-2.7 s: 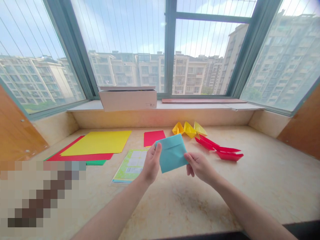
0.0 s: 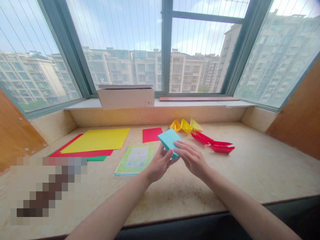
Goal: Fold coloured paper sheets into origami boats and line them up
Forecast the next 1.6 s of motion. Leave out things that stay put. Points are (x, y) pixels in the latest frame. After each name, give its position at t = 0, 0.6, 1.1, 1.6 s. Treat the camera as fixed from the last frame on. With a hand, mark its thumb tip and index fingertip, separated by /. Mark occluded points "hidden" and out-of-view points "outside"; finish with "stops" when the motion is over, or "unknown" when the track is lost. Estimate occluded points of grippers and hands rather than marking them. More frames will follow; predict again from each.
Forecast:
light blue origami paper: (170, 141) (169, 142) (175, 148) (173, 149)
left hand: (173, 148)/(173, 140) (175, 151)/(175, 142) (180, 158)/(180, 148) (177, 155)/(176, 148)
right hand: (181, 155)/(173, 151) (177, 157)/(170, 151) (187, 148)/(181, 146) (183, 153)/(175, 151)

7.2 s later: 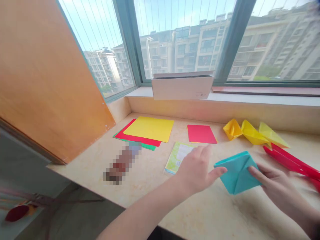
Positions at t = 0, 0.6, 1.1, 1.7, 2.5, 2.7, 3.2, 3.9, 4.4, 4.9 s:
light blue origami paper: (238, 173) (249, 172) (253, 151) (261, 161) (256, 164) (261, 167) (263, 172) (253, 176) (243, 173) (268, 185)
left hand: (228, 170)/(217, 149) (255, 161)/(245, 167) (251, 159)/(246, 149) (256, 166)/(255, 159) (267, 173)/(258, 180) (256, 161)/(254, 168) (260, 164)/(254, 175) (246, 152)/(252, 173) (243, 151)/(245, 165) (259, 164)/(250, 165)
right hand: (248, 169)/(235, 166) (256, 164)/(244, 165) (260, 165)/(254, 153) (299, 158)/(276, 149) (269, 163)/(269, 161) (274, 163)/(266, 159) (268, 164)/(256, 165) (259, 171)/(244, 173) (254, 177)/(242, 163) (263, 173)/(257, 171)

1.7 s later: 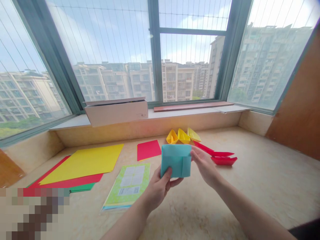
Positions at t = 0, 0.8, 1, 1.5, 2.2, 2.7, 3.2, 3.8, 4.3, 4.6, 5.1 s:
light blue origami paper: (177, 161) (178, 165) (178, 165) (180, 169) (175, 175) (170, 176) (184, 178) (181, 168) (184, 171) stops
left hand: (172, 167)/(174, 161) (180, 169)/(183, 177) (171, 162)/(179, 168) (173, 164)/(179, 174) (165, 158)/(178, 173) (164, 158)/(174, 168) (174, 164)/(175, 167) (172, 168)/(172, 161) (170, 171)/(175, 161) (167, 167)/(173, 158) (168, 165)/(172, 160)
right hand: (190, 150)/(185, 148) (183, 160)/(185, 158) (182, 159)/(182, 157) (179, 162)/(178, 165) (176, 170)/(170, 176) (177, 176)/(169, 168) (180, 170)/(181, 170) (190, 163)/(182, 155) (195, 164)/(192, 164) (195, 162)/(191, 160) (195, 163)/(191, 161)

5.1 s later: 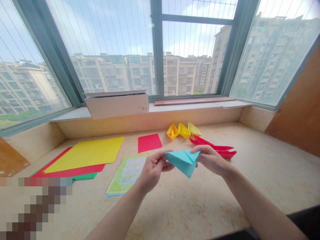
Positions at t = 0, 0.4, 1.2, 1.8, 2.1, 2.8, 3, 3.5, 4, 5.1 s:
light blue origami paper: (183, 161) (184, 164) (187, 158) (182, 168) (172, 157) (173, 168) (175, 162) (175, 157) (176, 157) (174, 159)
left hand: (169, 156)/(172, 152) (165, 159)/(175, 156) (180, 165)/(179, 175) (182, 163)/(187, 178) (173, 154)/(179, 173) (173, 156)/(179, 162) (172, 157)/(179, 154) (178, 162)/(172, 143) (175, 164)/(173, 147) (181, 167)/(179, 157)
right hand: (195, 155)/(191, 153) (195, 158)/(193, 161) (199, 145)/(185, 149) (187, 152)/(187, 167) (179, 159)/(183, 170) (179, 159)/(182, 172) (180, 154)/(180, 156) (176, 162)/(172, 149) (178, 161)/(175, 149) (185, 158)/(177, 153)

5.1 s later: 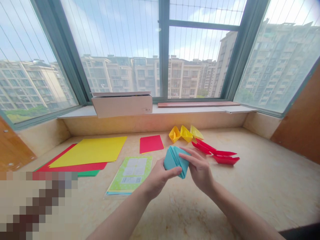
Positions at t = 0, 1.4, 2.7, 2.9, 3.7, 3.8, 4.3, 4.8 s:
light blue origami paper: (176, 161) (182, 160) (182, 175) (182, 174) (186, 165) (185, 162) (192, 162) (189, 166)
left hand: (182, 169)/(181, 159) (181, 167)/(184, 180) (182, 168)/(182, 162) (182, 167)/(181, 161) (173, 158)/(168, 155) (171, 156)/(165, 154) (184, 178)/(180, 155) (186, 178)/(189, 170)
right hand: (187, 160)/(179, 155) (186, 159)/(187, 176) (183, 165)/(189, 174) (184, 164)/(192, 172) (203, 150)/(192, 154) (207, 148)/(195, 153) (212, 154)/(203, 156) (210, 158)/(200, 160)

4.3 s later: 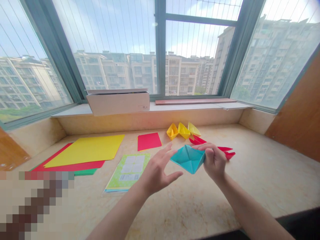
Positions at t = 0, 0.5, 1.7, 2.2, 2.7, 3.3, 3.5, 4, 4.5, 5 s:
light blue origami paper: (189, 159) (186, 163) (189, 169) (185, 159) (179, 158) (180, 159) (186, 166) (182, 158) (181, 152) (174, 145)
left hand: (181, 174)/(177, 152) (183, 174)/(186, 166) (186, 179)/(186, 162) (183, 167)/(184, 161) (185, 166)/(184, 167) (185, 174)/(188, 180) (183, 176)/(185, 182) (186, 170)/(187, 175) (180, 162)/(180, 177) (173, 161)/(169, 144)
right hand: (208, 150)/(199, 152) (206, 154)/(196, 156) (214, 164)/(202, 164) (196, 152)/(191, 144) (182, 157)/(181, 159) (187, 156)/(185, 165) (189, 162)/(183, 163) (185, 160)/(187, 170) (181, 156)/(178, 164) (178, 156)/(171, 153)

